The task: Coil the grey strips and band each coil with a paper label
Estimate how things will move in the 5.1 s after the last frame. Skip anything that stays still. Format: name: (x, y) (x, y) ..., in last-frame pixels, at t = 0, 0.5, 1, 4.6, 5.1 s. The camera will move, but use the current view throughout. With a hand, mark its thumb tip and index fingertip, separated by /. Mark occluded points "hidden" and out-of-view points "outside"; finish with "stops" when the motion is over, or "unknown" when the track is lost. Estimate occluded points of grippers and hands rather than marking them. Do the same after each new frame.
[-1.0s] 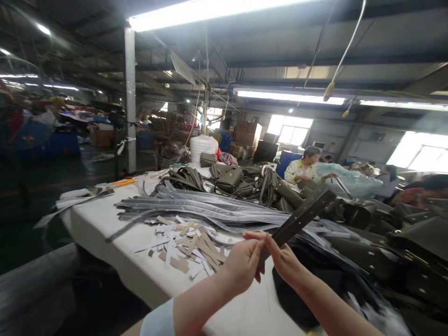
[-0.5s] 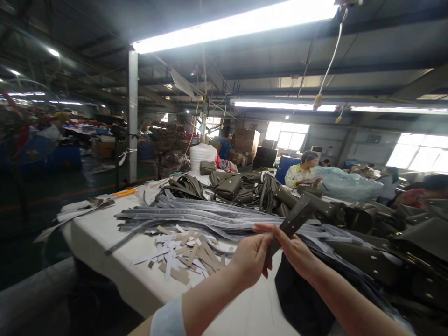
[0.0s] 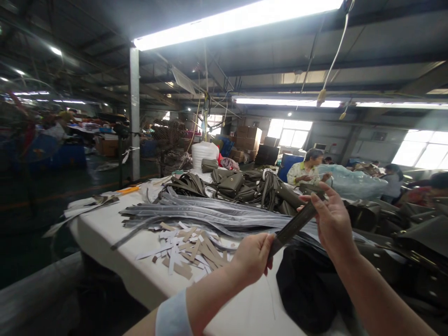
olive strap with punched holes: (294, 225) (290, 228) (287, 207) hidden hidden
translucent strap sleeve: (268, 263) (269, 261) (227, 288) hidden hidden
left hand: (273, 234)/(270, 261) (274, 232)/(272, 257) (278, 207)/(277, 231) unknown
right hand: (312, 197)/(314, 187) (303, 201)/(295, 204) (296, 178)/(294, 184) unknown

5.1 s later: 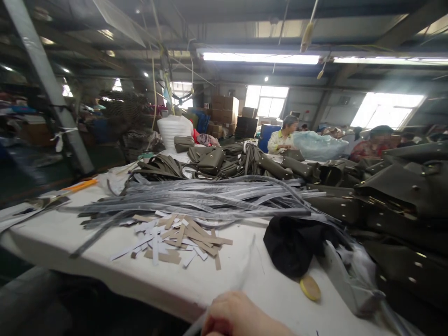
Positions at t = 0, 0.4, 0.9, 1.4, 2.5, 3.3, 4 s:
translucent strap sleeve: (234, 287) (213, 324) (199, 329) outside (181, 267) (203, 308) (203, 311)
right hand: outside (205, 335)/outside outside/(200, 330) (208, 312)/(212, 319) (305, 304)/(310, 287) (214, 301)/(213, 300) (202, 307)/(215, 307)

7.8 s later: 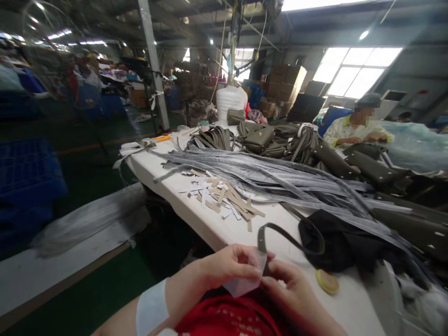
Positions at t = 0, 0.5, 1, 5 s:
translucent strap sleeve: (245, 280) (225, 272) (214, 252) hidden
olive strap with punched holes: (290, 239) (269, 251) (262, 231) (250, 230)
left hand: (264, 276)/(262, 277) (224, 278)/(223, 283) (215, 260)/(208, 267) (229, 231)/(223, 247)
right hand: (264, 281)/(264, 287) (234, 239)/(226, 248) (271, 226)/(265, 226) (265, 213)/(254, 210)

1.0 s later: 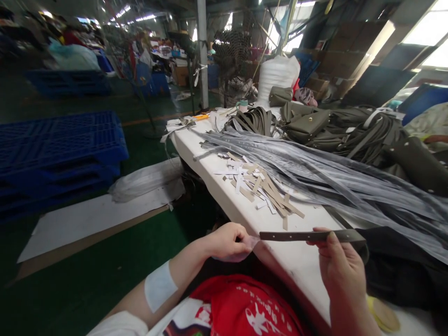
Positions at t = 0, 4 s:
olive strap with punched holes: (311, 237) (298, 233)
left hand: (253, 251)/(244, 255) (275, 228)/(261, 240)
right hand: (328, 235)/(317, 232) (324, 220)/(303, 210)

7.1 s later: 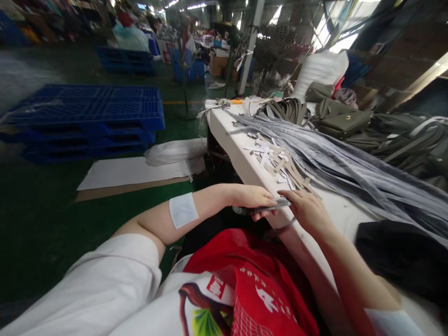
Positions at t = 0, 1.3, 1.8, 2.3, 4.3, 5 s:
translucent strap sleeve: (270, 207) (240, 224) (242, 232) (238, 216) (288, 215) (280, 215)
olive strap with punched holes: (270, 207) (240, 224) (242, 232) (238, 216) (288, 215) (280, 215)
left hand: (284, 206)/(275, 214) (211, 217)/(203, 224) (211, 232)/(204, 237) (240, 222)/(234, 231) (302, 197)/(302, 197) (276, 209)/(288, 219)

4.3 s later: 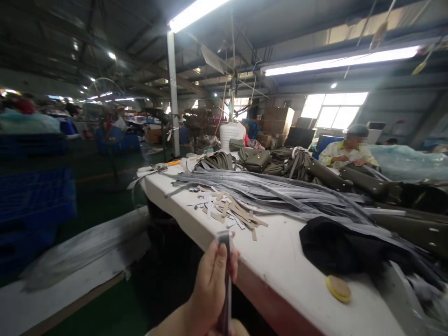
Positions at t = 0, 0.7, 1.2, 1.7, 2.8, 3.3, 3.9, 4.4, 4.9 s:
translucent strap sleeve: (225, 271) (223, 273) (233, 281) (208, 264) (199, 262) (200, 245) (200, 237) (236, 287) (234, 279)
olive strap with punched holes: (225, 271) (223, 273) (233, 281) (208, 264) (199, 262) (200, 245) (200, 237) (236, 287) (234, 279)
left hand: (226, 246)/(235, 241) (210, 272)/(231, 273) (223, 279)/(233, 308) (214, 285)/(221, 265) (193, 237)/(198, 260) (190, 223)/(200, 237) (191, 220)/(205, 220) (237, 289)/(225, 312) (222, 251)/(235, 271)

